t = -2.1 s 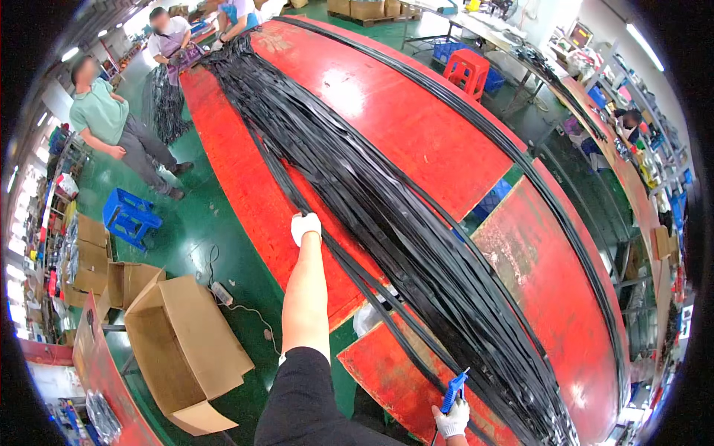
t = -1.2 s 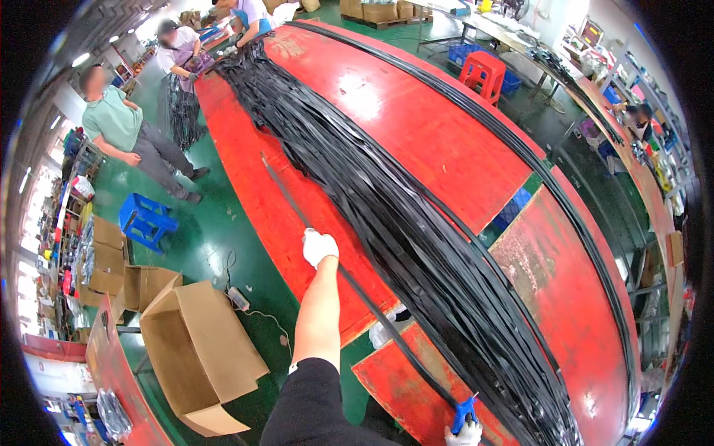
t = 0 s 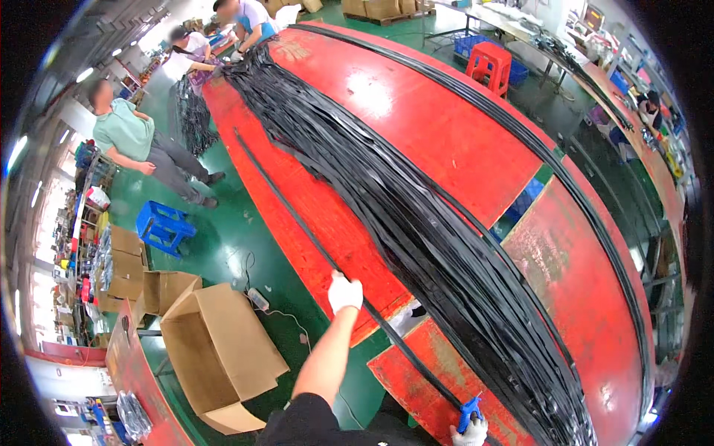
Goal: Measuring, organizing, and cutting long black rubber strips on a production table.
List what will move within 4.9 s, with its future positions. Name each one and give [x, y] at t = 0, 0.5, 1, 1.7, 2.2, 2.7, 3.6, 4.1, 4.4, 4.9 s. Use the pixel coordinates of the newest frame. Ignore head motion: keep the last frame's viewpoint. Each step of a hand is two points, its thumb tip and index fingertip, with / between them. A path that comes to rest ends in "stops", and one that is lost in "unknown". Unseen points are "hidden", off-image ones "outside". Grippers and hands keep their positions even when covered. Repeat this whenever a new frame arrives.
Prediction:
blue air blow gun with hose: [470, 411] [476, 420] [490, 435] hidden hidden hidden hidden hidden hidden hidden
long black rubber strip: [366, 303] [352, 292] [537, 409] [537, 409] [537, 409] [537, 409] [537, 409] hidden hidden hidden
left hand: [352, 278]/[341, 277] [321, 224]/[297, 224] [362, 290]/[346, 284] unknown
right hand: [453, 430]/[467, 409] [456, 430]/[477, 414] [474, 441]/[480, 440] unknown

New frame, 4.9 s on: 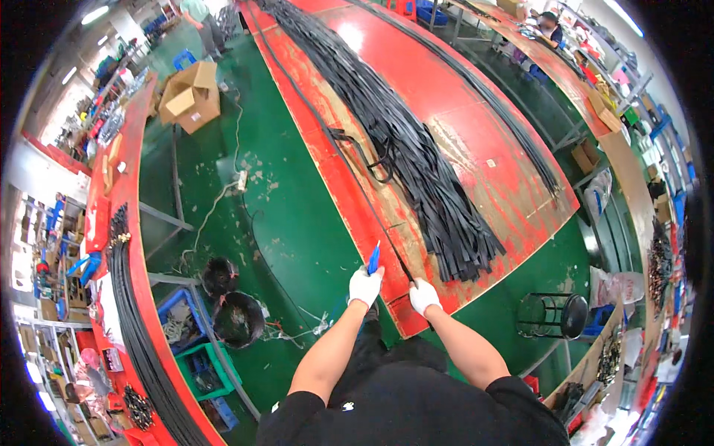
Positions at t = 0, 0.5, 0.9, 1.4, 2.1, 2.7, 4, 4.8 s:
blue air blow gun with hose: [374, 260] [394, 258] [382, 266] [377, 264] [382, 268] [385, 269] [416, 336] [416, 332]
long black rubber strip: [340, 153] [342, 145] [342, 145] [342, 145] [342, 145] [368, 189] [382, 222] [380, 219]
short black rubber offcut: [364, 157] [364, 157] [351, 145] [430, 215] hidden hidden hidden hidden
left hand: [381, 268]/[376, 268] [399, 265]/[380, 255] [391, 272]/[375, 263] [386, 272]/[368, 263] [389, 280]/[369, 266] [393, 275]/[380, 266] [419, 345]/[407, 337] [419, 341]/[407, 335]
right hand: [411, 283]/[413, 286] [392, 210]/[392, 200] [368, 167]/[369, 164] [450, 199]/[439, 199] [420, 276]/[418, 272] [420, 306]/[416, 309] [417, 321]/[411, 311] [415, 322]/[408, 312]

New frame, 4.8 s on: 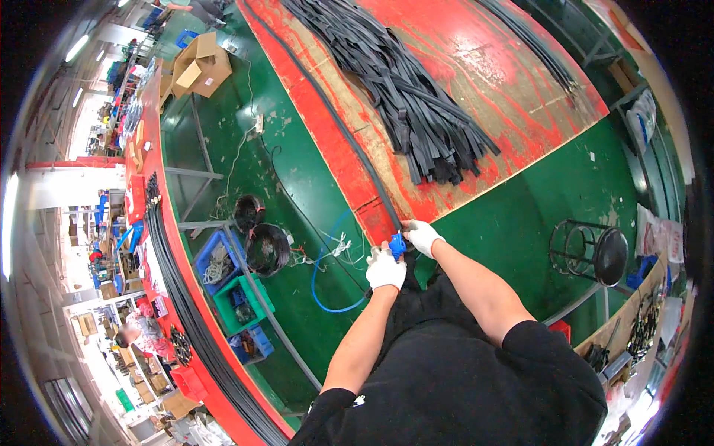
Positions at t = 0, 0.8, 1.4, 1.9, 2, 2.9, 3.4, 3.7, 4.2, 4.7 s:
long black rubber strip: [341, 125] [324, 112] [296, 83] [295, 71] [290, 76] [287, 79] [307, 81] [303, 79] [293, 86] [295, 87]
left hand: [400, 255]/[387, 248] [396, 255]/[391, 225] [393, 251]/[393, 225] [399, 243]/[400, 219] [395, 245]/[397, 222] [402, 239]/[403, 219] [393, 247]/[396, 220] [390, 250]/[393, 222] [393, 245]/[395, 222] [397, 239]/[399, 219]
right hand: [402, 235]/[398, 224] [399, 233]/[397, 227] [402, 233]/[400, 224] [408, 226]/[407, 216] [404, 229]/[404, 219] [414, 224]/[414, 216] [403, 227]/[404, 222] [400, 229]/[402, 221] [406, 229]/[408, 221] [410, 226]/[410, 219]

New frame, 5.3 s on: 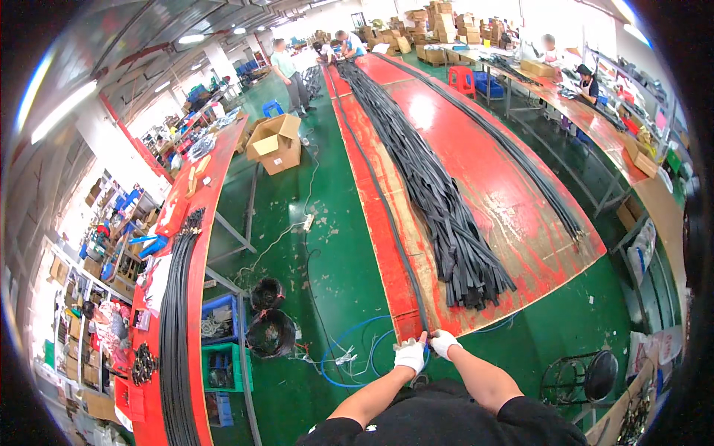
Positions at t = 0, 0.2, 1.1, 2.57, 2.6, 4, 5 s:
long black rubber strip: [385, 203] [389, 202] [389, 211] [396, 223] stops
right hand: [428, 341]/[429, 337] [434, 339]/[433, 335] [427, 340]/[429, 338] [433, 349]/[433, 353] [432, 352]/[432, 355] [434, 356]/[433, 361] [448, 385]/[446, 389]

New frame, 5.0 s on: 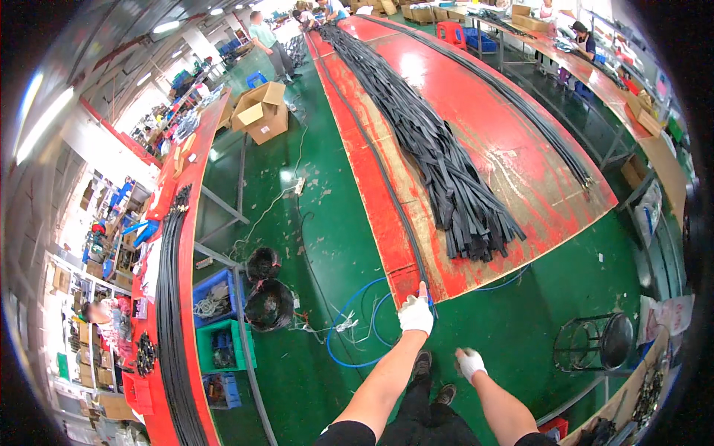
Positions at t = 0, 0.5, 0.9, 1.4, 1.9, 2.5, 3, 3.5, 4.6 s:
right hand: [457, 350]/[455, 355] [480, 401]/[482, 404] [461, 385]/[462, 387] [451, 320]/[450, 319] [440, 307]/[439, 311] [441, 326]/[440, 329] [435, 303]/[432, 308] [441, 335]/[437, 341] [447, 333]/[443, 339]

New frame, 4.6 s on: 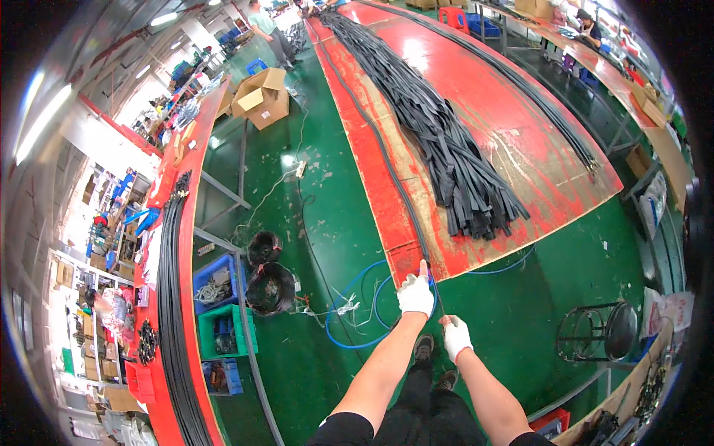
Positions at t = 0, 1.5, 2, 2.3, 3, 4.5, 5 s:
long black rubber strip: [387, 158] [387, 154] [388, 154] [385, 155] [385, 155] [379, 127] [368, 130]

